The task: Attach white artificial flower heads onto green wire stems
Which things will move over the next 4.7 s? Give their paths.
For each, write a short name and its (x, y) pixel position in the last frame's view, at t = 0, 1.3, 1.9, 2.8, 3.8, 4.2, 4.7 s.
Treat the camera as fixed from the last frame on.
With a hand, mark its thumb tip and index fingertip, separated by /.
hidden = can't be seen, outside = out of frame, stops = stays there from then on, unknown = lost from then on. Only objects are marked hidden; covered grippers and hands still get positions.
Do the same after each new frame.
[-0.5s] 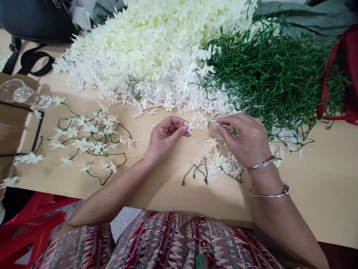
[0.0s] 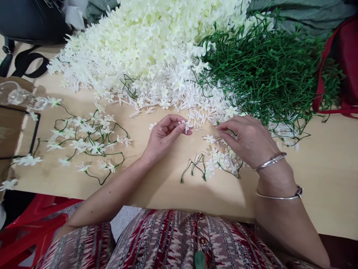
small white artificial flower head: (187, 126) (192, 136) (192, 138) (197, 133) (203, 138) (203, 141) (197, 138)
branched green wire stem: (194, 166) (220, 114) (198, 128) (196, 130) (192, 134) stops
left hand: (189, 125)/(185, 125) (195, 134)/(193, 134) (195, 138)/(192, 139) (197, 136)/(195, 134) (200, 139)/(197, 138) (203, 144)/(198, 143) (197, 141)/(192, 141)
right hand: (219, 132)/(217, 134) (221, 119)/(221, 119) (207, 126)/(207, 127) (201, 130)/(200, 131) (196, 139)/(202, 136) (195, 142)/(204, 139) (193, 142)/(197, 134)

